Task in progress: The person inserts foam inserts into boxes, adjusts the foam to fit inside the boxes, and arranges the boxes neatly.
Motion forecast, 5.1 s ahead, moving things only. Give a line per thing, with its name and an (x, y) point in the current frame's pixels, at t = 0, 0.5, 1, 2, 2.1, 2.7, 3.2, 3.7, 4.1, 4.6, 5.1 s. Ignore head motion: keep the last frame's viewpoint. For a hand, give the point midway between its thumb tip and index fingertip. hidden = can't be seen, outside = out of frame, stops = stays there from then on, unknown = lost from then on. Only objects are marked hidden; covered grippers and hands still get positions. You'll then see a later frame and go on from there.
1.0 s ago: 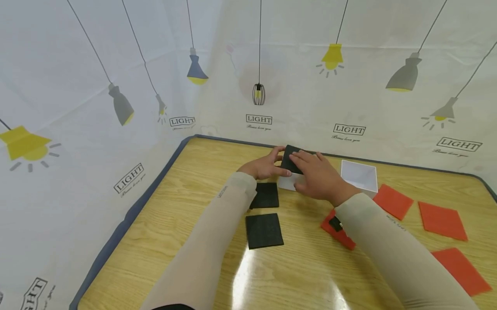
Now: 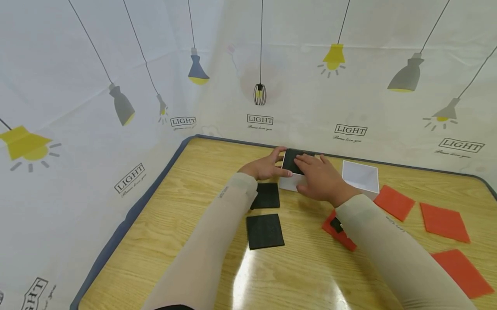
right hand: (294, 171) (294, 175) (292, 171) (290, 170) (290, 168) (285, 182) (277, 208) (272, 214) (272, 217) (274, 220) (273, 226)

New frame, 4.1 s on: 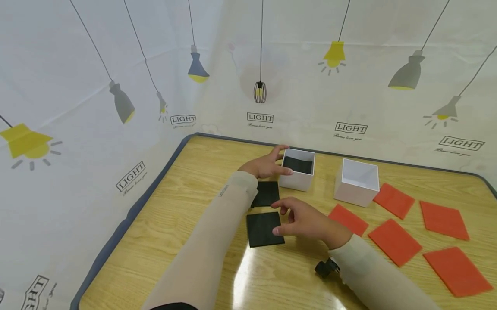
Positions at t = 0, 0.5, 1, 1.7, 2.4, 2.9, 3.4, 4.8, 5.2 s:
black foam square: (265, 229) (265, 229) (265, 229) (266, 229) (266, 229) (264, 230) (266, 231) (297, 193) (300, 170)
right hand: (272, 216) (274, 218) (273, 224) (275, 227) (274, 223) (271, 226) (273, 225) (304, 191) (308, 171)

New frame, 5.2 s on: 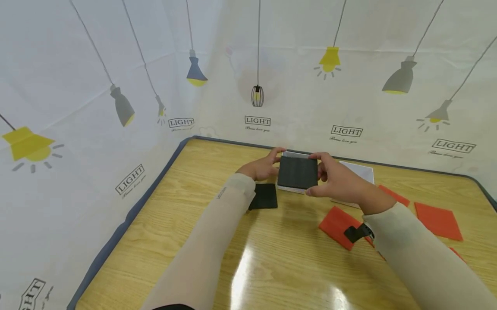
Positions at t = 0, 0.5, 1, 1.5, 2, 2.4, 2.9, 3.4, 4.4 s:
black foam square: (297, 172) (298, 161) (299, 159) (297, 160) stops
right hand: (305, 173) (305, 162) (305, 159) (302, 159) (301, 163) (300, 161) (296, 177) stops

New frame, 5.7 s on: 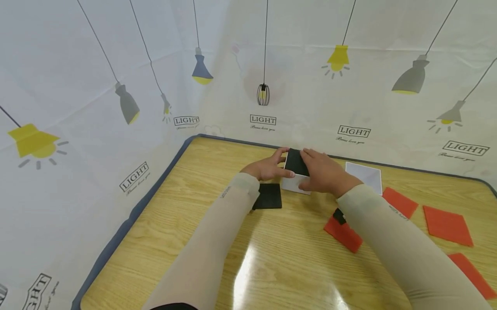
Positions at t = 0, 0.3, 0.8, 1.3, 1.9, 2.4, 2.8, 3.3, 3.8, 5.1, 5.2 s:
right hand: (298, 167) (297, 169) (296, 179) (294, 181) (290, 179) (291, 181) (295, 181) (292, 175) (287, 178) (272, 194) (272, 194)

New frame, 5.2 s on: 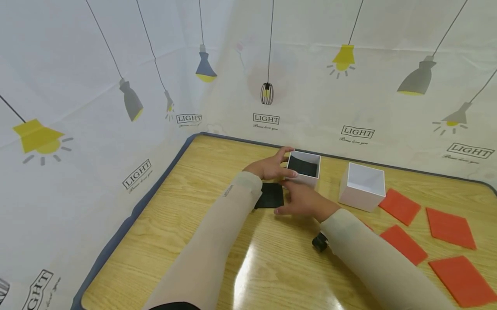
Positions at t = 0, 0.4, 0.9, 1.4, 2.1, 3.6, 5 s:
black foam square: (269, 195) (270, 196) (269, 195) (268, 199) (270, 206) (270, 202) (294, 199)
right hand: (274, 193) (273, 193) (273, 192) (273, 195) (280, 203) (276, 201) (300, 198)

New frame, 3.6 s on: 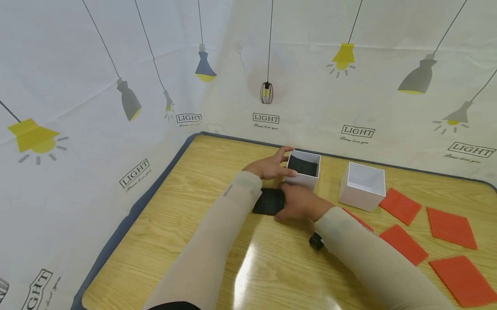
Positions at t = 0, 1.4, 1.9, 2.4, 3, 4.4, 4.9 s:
black foam square: (269, 201) (294, 199) (306, 173) (308, 160) (303, 160) (299, 159) (297, 159)
right hand: (276, 201) (300, 197) (313, 175) (313, 159) (309, 161) (294, 173) (292, 173)

